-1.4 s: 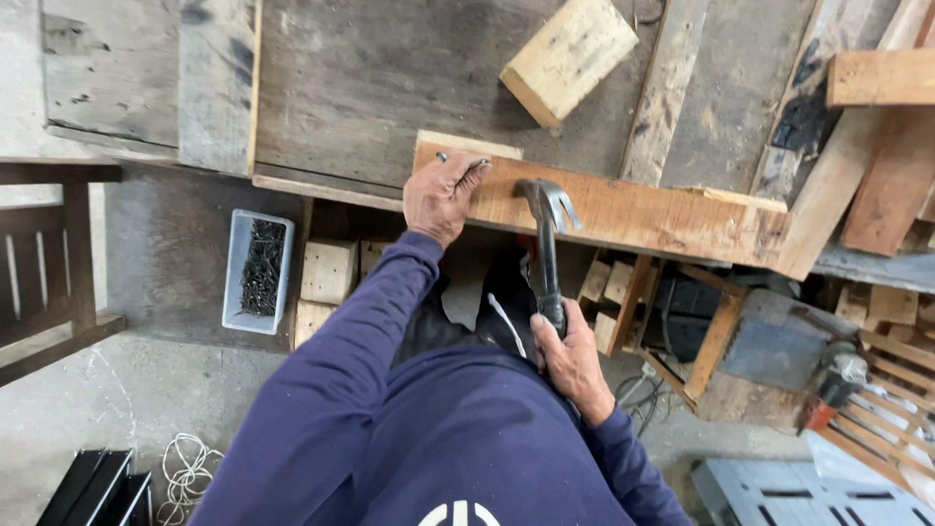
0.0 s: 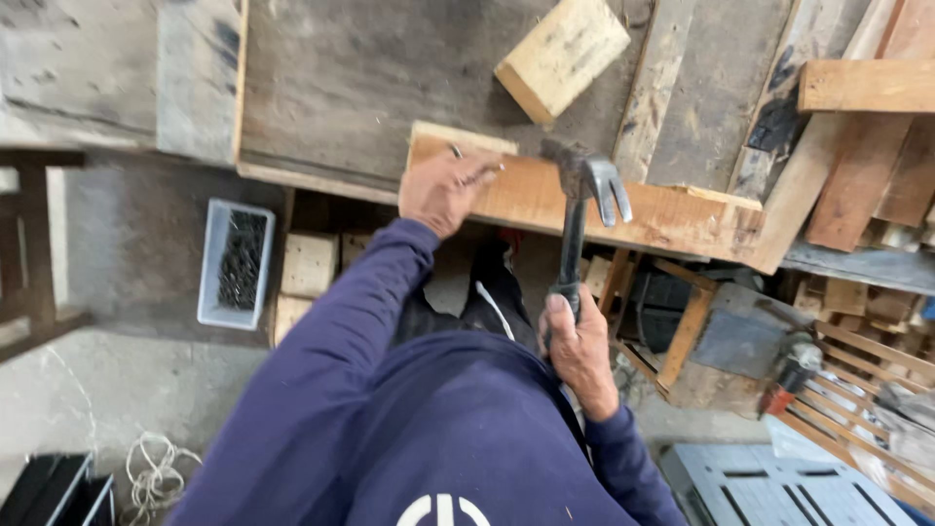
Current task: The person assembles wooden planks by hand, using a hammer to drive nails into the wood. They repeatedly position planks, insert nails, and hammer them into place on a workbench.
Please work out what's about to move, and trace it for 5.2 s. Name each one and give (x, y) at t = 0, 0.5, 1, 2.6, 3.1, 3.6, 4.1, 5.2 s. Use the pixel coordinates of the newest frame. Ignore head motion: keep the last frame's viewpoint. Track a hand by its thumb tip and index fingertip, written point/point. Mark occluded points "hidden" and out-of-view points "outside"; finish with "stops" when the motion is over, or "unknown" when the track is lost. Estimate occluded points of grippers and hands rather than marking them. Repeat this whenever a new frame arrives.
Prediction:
claw hammer with black handle: (574, 234) (530, 245) (560, 230) (650, 186) (603, 200) (555, 213) (551, 202) (562, 163)
handful of dark nails: hidden hidden hidden hidden hidden hidden (376, 181) (411, 208)
left hand: (488, 171)/(492, 149) (450, 103)/(444, 98) (450, 102)/(430, 114) (439, 99)/(430, 108) (438, 96)/(427, 107) (438, 92)/(424, 99) (346, 161)/(356, 139) (418, 176)/(412, 173)
right hand: (554, 292)/(552, 303) (517, 294)/(517, 301) (553, 278)/(550, 290) (639, 275)/(621, 273) (601, 275)/(584, 279) (564, 272)/(560, 288) (582, 248)/(587, 261) (605, 204)/(611, 209)

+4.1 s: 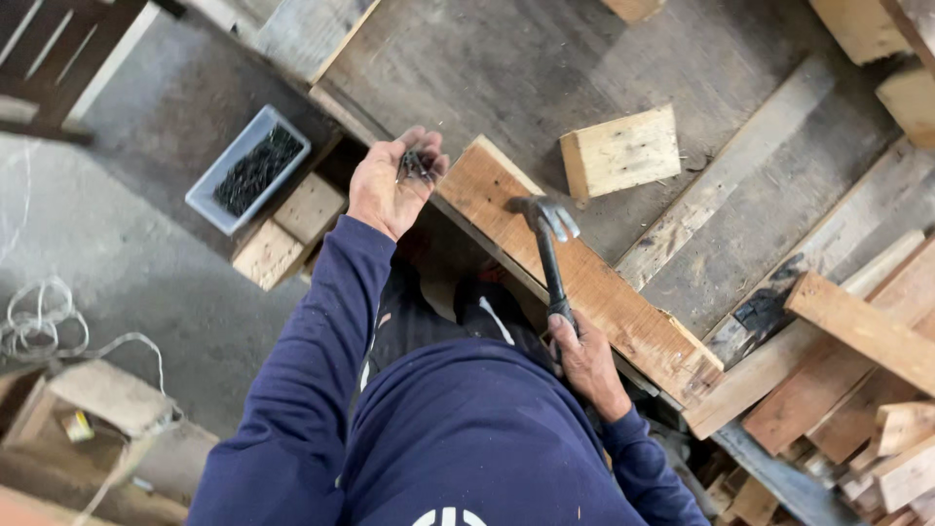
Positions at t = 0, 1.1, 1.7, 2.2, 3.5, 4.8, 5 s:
claw hammer with black handle: (549, 266) (575, 239) (584, 223) (628, 206) (846, 114) (611, 253) (733, 253)
handful of dark nails: (416, 164) (434, 199) hidden hidden hidden hidden hidden
left hand: (402, 133)/(421, 121) (455, 176)/(451, 171) (480, 177)/(472, 170) (428, 203)/(442, 199) (428, 206)/(440, 206) (447, 189)/(449, 188) (477, 220)/(485, 233)
right hand: (555, 318)/(553, 333) (593, 290)/(596, 299) (595, 285)/(598, 284) (613, 275)/(605, 268) (782, 203)/(749, 185) (634, 298)/(634, 295) (723, 308)/(731, 302)

